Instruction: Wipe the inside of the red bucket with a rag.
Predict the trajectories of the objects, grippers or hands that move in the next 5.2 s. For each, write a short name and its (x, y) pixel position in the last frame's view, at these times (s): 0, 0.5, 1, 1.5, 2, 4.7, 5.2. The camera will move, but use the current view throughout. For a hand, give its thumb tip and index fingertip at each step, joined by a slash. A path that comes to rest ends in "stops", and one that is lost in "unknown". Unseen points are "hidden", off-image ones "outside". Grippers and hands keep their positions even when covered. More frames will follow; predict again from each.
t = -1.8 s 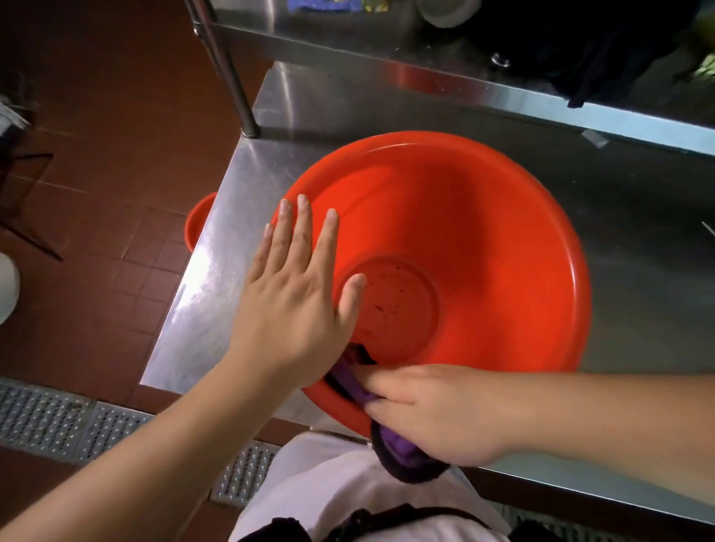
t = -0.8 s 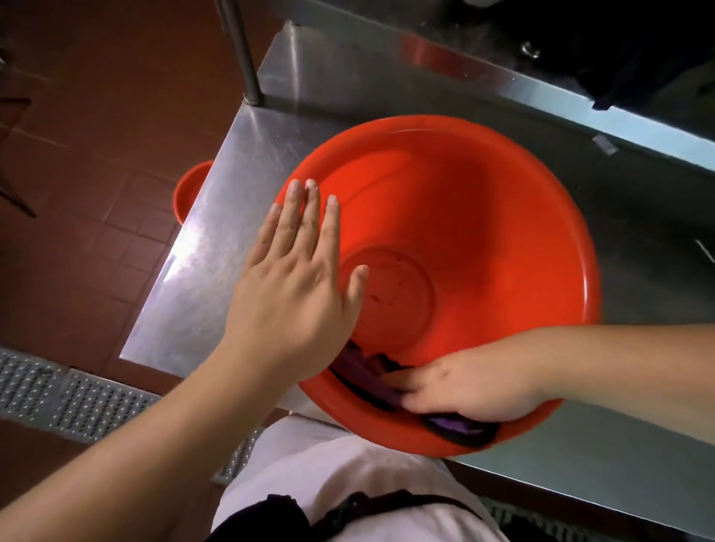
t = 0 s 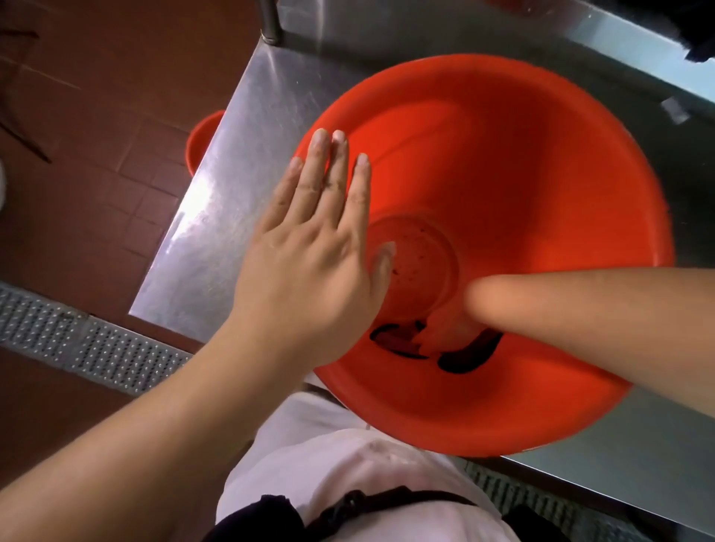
purple rag with black trim: (438, 346) (560, 353) (474, 307) (504, 326) (467, 340) (418, 247) (376, 317)
left hand: (389, 228)/(351, 146) (398, 240)/(354, 147) (395, 245)/(361, 158) (396, 250)/(370, 168) (412, 233)/(403, 144) (425, 196)/(413, 109) (420, 188)/(415, 109)
right hand: (430, 346)/(428, 347) (537, 383)/(513, 394) (487, 321)/(486, 319) (494, 322)/(474, 320) (485, 334)/(462, 335) (439, 230)/(438, 230) (375, 294)/(375, 299)

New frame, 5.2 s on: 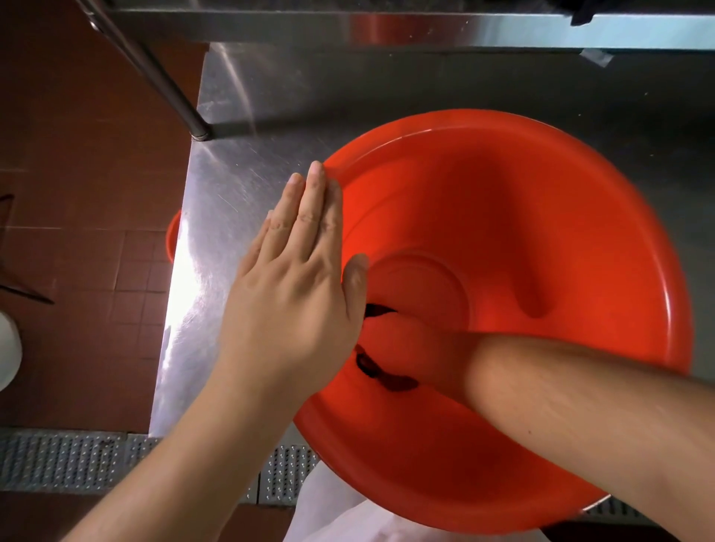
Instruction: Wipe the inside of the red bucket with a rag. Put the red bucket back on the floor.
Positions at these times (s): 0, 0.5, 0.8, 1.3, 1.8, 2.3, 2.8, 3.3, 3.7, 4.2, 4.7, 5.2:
red plastic bucket: (475, 316) (475, 316) (475, 316) (475, 316) (475, 316) (475, 316) (475, 316) (464, 325) (462, 336) (159, 514) outside outside
purple rag with black trim: (383, 358) (407, 274) (408, 294) (408, 339) (607, 173) (617, 311) (551, 324) (551, 324) (551, 324) (551, 324) hidden hidden
left hand: (354, 251)/(324, 181) (347, 248)/(320, 177) (347, 250)/(318, 180) (357, 252)/(320, 175) (357, 251)/(314, 172) (340, 252)/(293, 168) (366, 253)/(321, 169) (282, 252)/(294, 276) (260, 308)/(269, 314) outside outside outside
right hand: (373, 337)/(375, 340) (414, 267)/(415, 254) unknown

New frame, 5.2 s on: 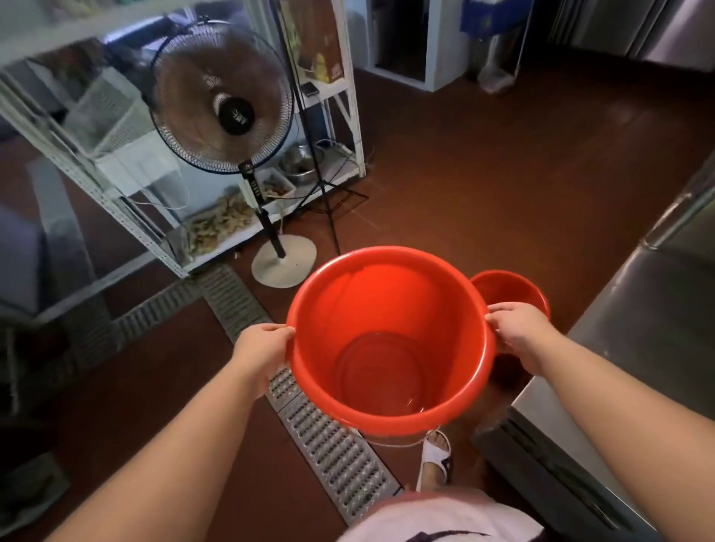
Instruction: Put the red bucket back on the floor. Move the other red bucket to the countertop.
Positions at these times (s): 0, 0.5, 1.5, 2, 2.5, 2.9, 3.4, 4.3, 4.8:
red plastic bucket: (391, 341) (426, 273) (438, 334) (446, 363) (452, 371) (443, 379) stops
red plastic bucket: (512, 307) (512, 307) (512, 307) (512, 307) (512, 307) (512, 307) (505, 294) (500, 283) (505, 231)
left hand: (291, 332)/(300, 333) (352, 258)/(358, 258) (409, 291)/(408, 295) (417, 324)/(417, 328) (422, 339)/(421, 338) (436, 314)/(434, 314) (462, 285)/(461, 284) (469, 263)/(469, 268) (463, 209)/(461, 213)
right hand: (488, 324)/(477, 316) (500, 275)/(489, 265) (478, 365)/(481, 363) (476, 389)/(483, 397) (478, 390)/(487, 401) (481, 346)/(493, 356) (530, 322)/(536, 332) (538, 315)/(527, 327) (568, 256)/(552, 270)

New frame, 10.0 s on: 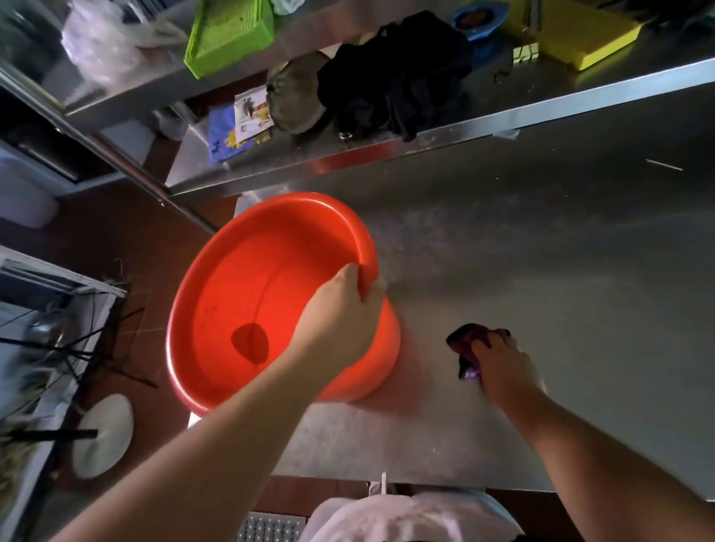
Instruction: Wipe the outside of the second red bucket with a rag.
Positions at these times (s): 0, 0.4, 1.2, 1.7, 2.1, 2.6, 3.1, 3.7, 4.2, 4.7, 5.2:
red plastic bucket: (281, 307) (282, 313) (232, 309) (241, 307) (235, 300) (265, 326) (289, 318) (289, 313) (291, 313) (303, 302) (306, 298)
purple rag with black trim: (475, 349) (462, 332) (371, 297) (215, 228) (307, 257) (396, 299) (374, 261) (361, 261) (430, 308) (351, 240) (387, 264)
left hand: (380, 275)/(364, 292) (253, 245)/(268, 257) (182, 217)/(213, 243) (207, 203)/(234, 216) (189, 207)/(212, 200) (214, 217)/(229, 241) (237, 222)/(265, 224) (234, 211)/(258, 225) (248, 211)/(260, 233) (254, 203)/(273, 197) (252, 197)/(270, 201)
right hand: (477, 371)/(476, 350) (453, 321)/(469, 311) (375, 284)/(368, 277) (217, 217)/(219, 198) (305, 270)/(315, 255) (399, 280)/(404, 288) (376, 252)/(380, 254) (362, 272)/(367, 271) (437, 292)/(437, 295) (349, 235)/(355, 241) (384, 280)/(394, 258)

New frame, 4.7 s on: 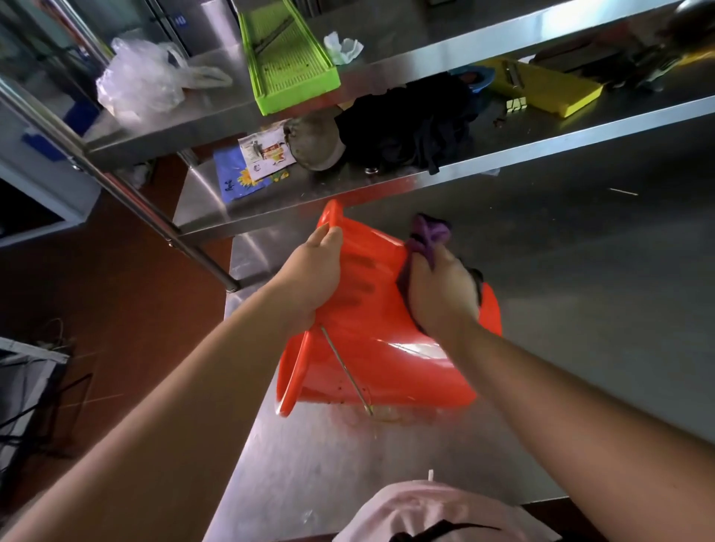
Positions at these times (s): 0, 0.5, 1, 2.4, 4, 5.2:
red plastic bucket: (380, 322) (376, 319) (376, 324) (377, 323) (396, 314) (386, 326)
purple rag with black trim: (425, 257) (457, 278) (496, 323) (495, 329) (371, 364) (394, 240)
left hand: (336, 226)/(340, 222) (327, 221)/(331, 227) (321, 227)/(331, 241) (325, 219)/(328, 237) (347, 208)/(354, 215) (379, 230)/(391, 230)
right hand: (422, 253)/(420, 260) (456, 294)/(455, 274) (505, 303)/(492, 305) (501, 308)/(493, 311) (365, 387)/(358, 362) (397, 272)/(379, 257)

